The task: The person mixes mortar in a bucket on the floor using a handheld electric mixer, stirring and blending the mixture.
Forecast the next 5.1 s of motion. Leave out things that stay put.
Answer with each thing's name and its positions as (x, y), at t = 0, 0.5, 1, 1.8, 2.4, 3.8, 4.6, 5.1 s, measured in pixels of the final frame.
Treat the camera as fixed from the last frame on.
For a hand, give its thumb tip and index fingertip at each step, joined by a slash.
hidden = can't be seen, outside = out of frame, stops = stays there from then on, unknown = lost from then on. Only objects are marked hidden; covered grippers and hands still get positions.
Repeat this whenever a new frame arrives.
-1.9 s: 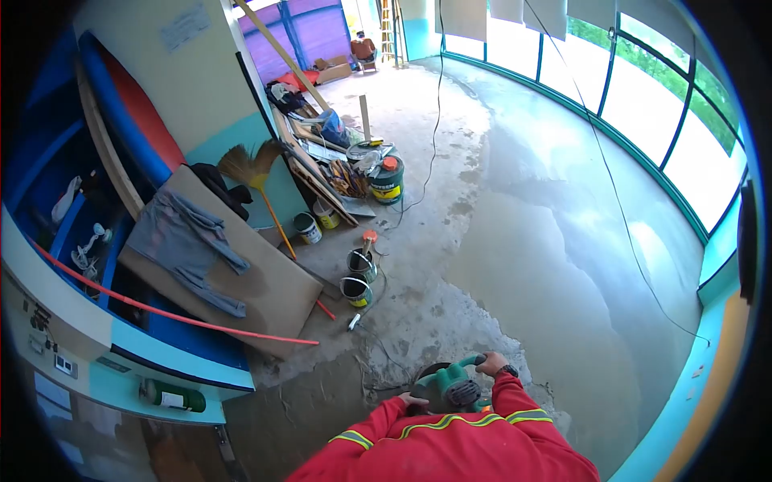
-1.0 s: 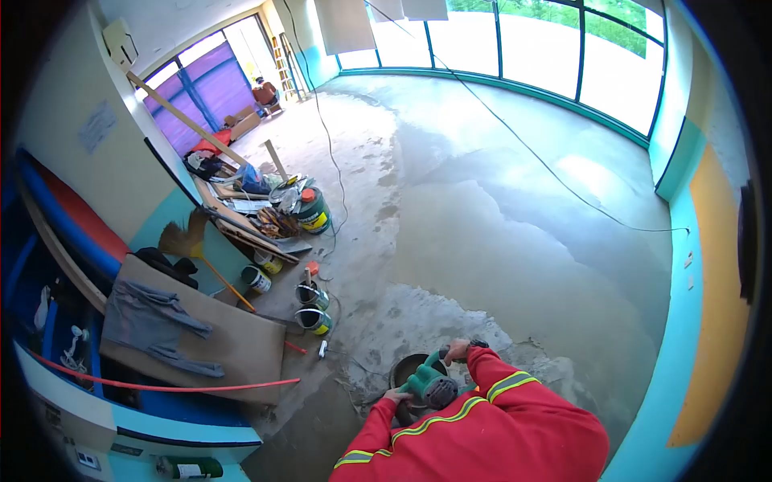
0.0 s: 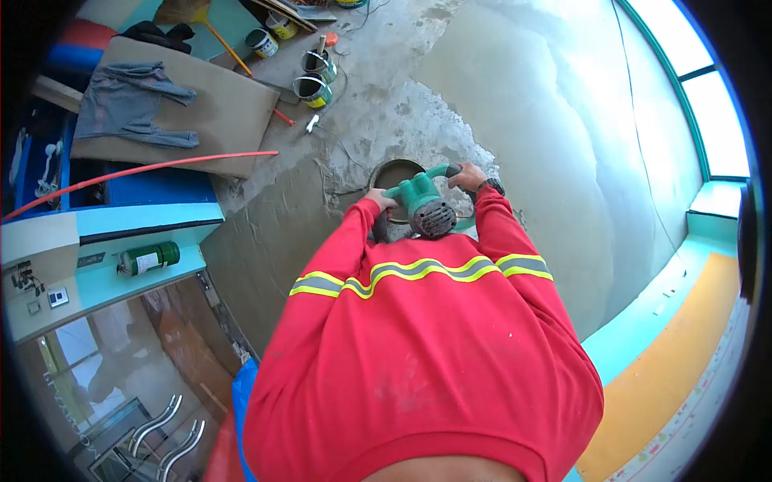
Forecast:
green handheld electric mixer: (426, 204) (424, 211) (431, 211) (432, 224) (432, 228) (424, 220) (429, 219) (431, 217)
left hand: (396, 205)/(393, 203) (389, 211)/(390, 210) (392, 208)/(394, 207) (402, 220)/(401, 215) (399, 221)/(398, 218) (391, 217)/(389, 214) (394, 217)/(397, 213) (401, 212)/(399, 210)
right hand: (451, 185)/(453, 178) (433, 172)/(442, 178) (445, 184)/(452, 180) (450, 196)/(456, 191) (457, 212)/(460, 192) (454, 199)/(449, 173) (436, 189)/(432, 186) (446, 197)/(442, 192)

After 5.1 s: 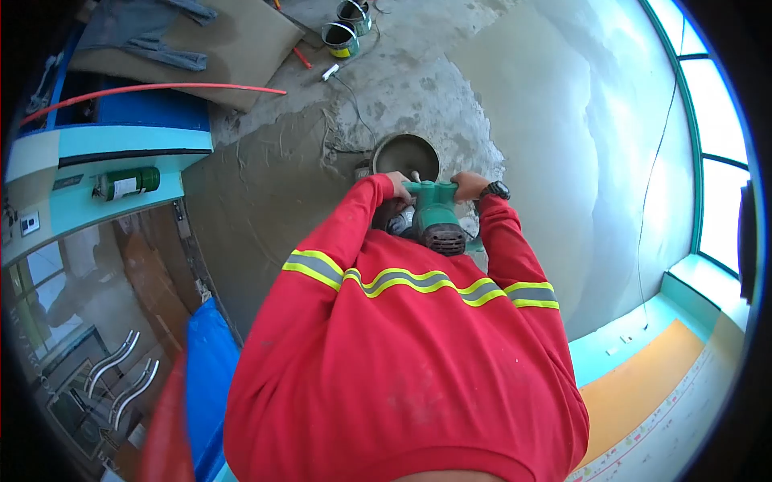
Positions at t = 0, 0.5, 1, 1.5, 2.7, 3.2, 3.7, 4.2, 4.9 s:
green handheld electric mixer: (438, 214) (422, 201) (391, 197) (394, 203) (422, 210) (431, 206) (412, 202) (414, 208) (422, 203)
left hand: (409, 201)/(407, 197) (399, 181)/(398, 178) (370, 171)/(375, 167) (374, 179)/(374, 176) (397, 196)/(396, 192) (405, 182)/(405, 177) (385, 182)/(383, 178) (382, 191)/(381, 188) (389, 193)/(388, 190)
right hand: (459, 198)/(455, 191) (429, 161)/(448, 183) (407, 160)/(419, 180) (422, 171)/(427, 184) (432, 166)/(441, 175) (448, 167)/(452, 173) (422, 159)/(435, 169) (419, 162)/(432, 171) (416, 155)/(430, 162)

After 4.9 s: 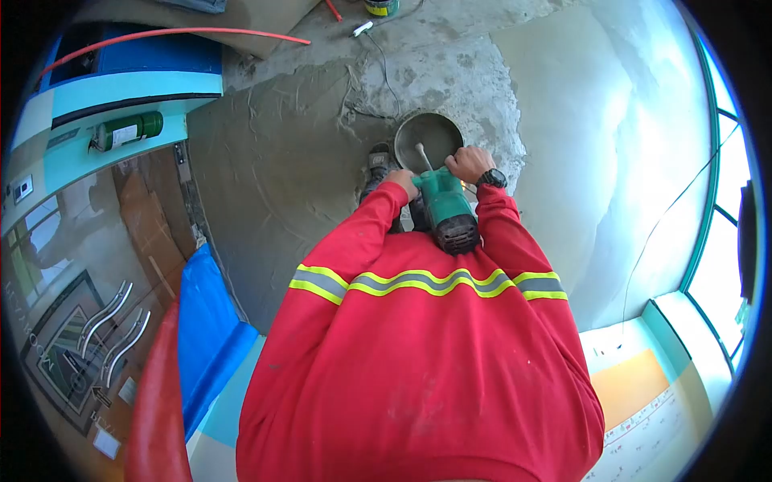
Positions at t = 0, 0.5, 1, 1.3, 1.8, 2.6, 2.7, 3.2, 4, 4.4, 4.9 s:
green handheld electric mixer: (446, 206) (448, 207) (449, 202) (453, 200) (446, 198) (456, 194) (459, 196) (464, 205) (453, 196) (464, 173) (460, 152)
left hand: (414, 187)/(413, 182) (414, 203)/(411, 197) (415, 201)/(414, 198) (419, 199)/(418, 195) (411, 197)/(415, 214) (421, 187)/(424, 199) (426, 186)/(425, 197) (440, 180)/(426, 187) (408, 213)/(408, 210) (416, 182)/(415, 182) (410, 158)/(410, 159)
right hand: (452, 157)/(464, 165) (434, 163)/(450, 162) (423, 159)/(440, 155) (432, 156)/(448, 155) (425, 153)/(442, 152) (444, 147)/(461, 150) (451, 148)/(467, 151) (479, 160)/(486, 169) (472, 161)/(483, 161) (503, 189)/(502, 187) (497, 172)/(498, 174)

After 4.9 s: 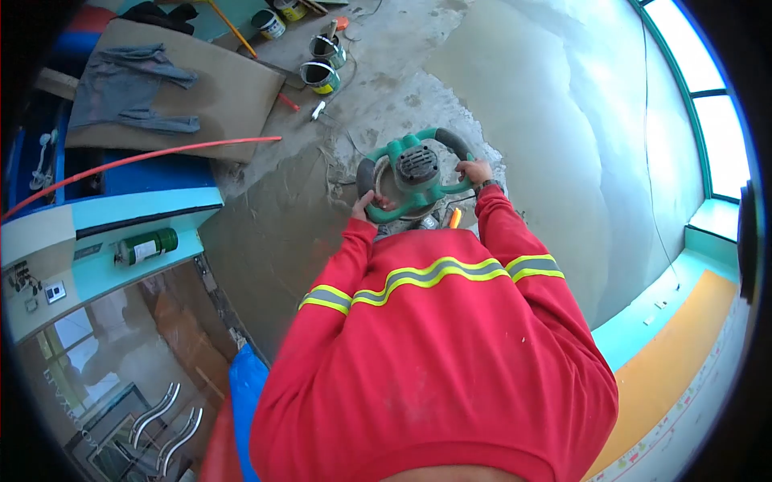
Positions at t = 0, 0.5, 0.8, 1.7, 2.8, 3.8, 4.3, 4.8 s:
green handheld electric mixer: (415, 170) (438, 167) (446, 150) (434, 164) (408, 156) (430, 161) (414, 169) (406, 167)
left hand: (372, 191)/(374, 193) (393, 171)/(390, 177) (394, 158)/(392, 162) (384, 163)/(380, 167) (362, 166)/(360, 171) (383, 156)/(380, 157) (368, 173)/(365, 177) (360, 178)/(357, 181)
right hand: (458, 174)/(460, 175) (472, 179)/(475, 182) (476, 163)/(482, 170) (464, 183)/(469, 187) (451, 170)/(458, 172) (463, 192)/(466, 199) (454, 187)/(462, 188) (451, 183)/(458, 182)

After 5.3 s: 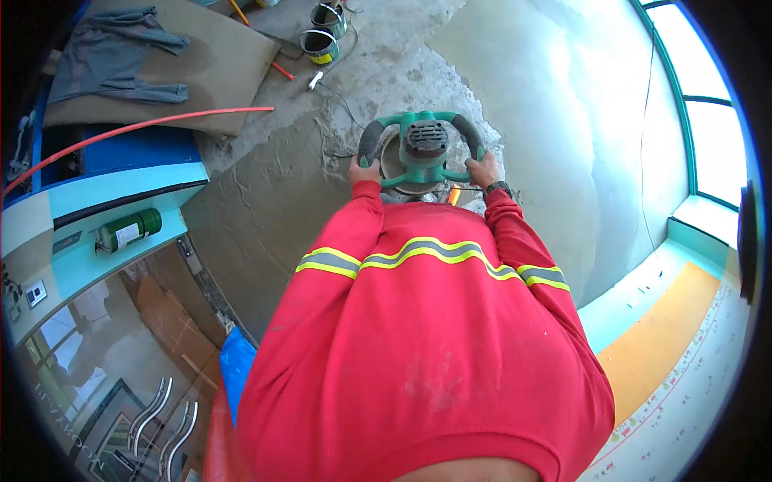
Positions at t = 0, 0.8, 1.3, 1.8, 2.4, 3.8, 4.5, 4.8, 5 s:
green handheld electric mixer: (423, 147) (385, 183) (391, 192) (394, 191) (393, 197) (393, 199) (418, 167) (452, 154) (452, 154)
left hand: (376, 159)/(364, 155) (360, 210)/(341, 215) (368, 214)/(350, 220) (370, 213)/(354, 220) (372, 219)/(360, 226) (374, 227)/(363, 235) (385, 200)/(385, 202) (410, 178)/(405, 179) (406, 174)/(402, 175)
right hand: (469, 160)/(478, 158) (441, 168)/(450, 159) (446, 175)/(454, 163) (447, 170)/(454, 158) (445, 172)/(451, 160) (444, 178)/(451, 166) (469, 159)/(475, 150) (489, 160)/(490, 157) (486, 160)/(488, 162)

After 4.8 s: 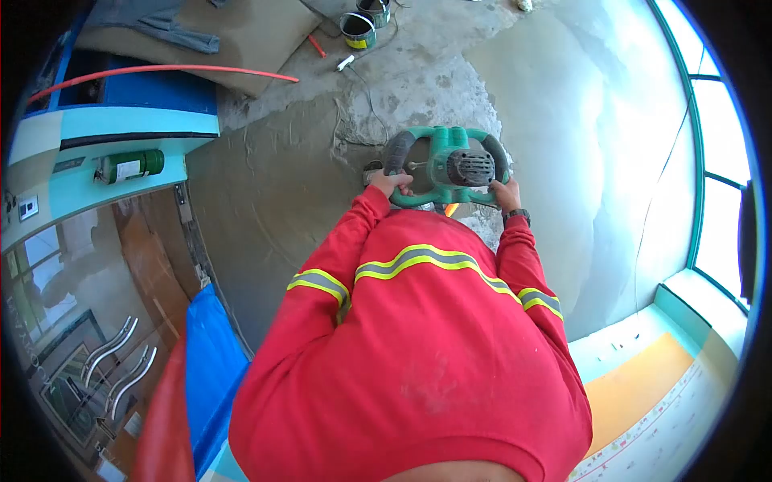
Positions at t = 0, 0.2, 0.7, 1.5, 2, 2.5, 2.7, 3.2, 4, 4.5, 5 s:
green handheld electric mixer: (456, 166) (456, 167) (443, 162) (437, 164) (447, 174) (449, 178) (451, 179) (446, 180) hidden hidden (438, 150)
left hand: (407, 179)/(403, 179) (404, 175)/(400, 175) (392, 169)/(388, 172) (390, 170)/(386, 172) (394, 163)/(395, 165) (358, 172)/(355, 176) (354, 174)/(350, 177) (360, 144)/(360, 147) unknown
right hand: (491, 181)/(493, 179) (488, 180)/(490, 183) (480, 170)/(483, 173) (473, 180)/(474, 185) (480, 194)/(481, 196) (480, 193)/(480, 198) (480, 196)/(480, 199) (479, 199)/(478, 201) (482, 197)/(482, 199) stops

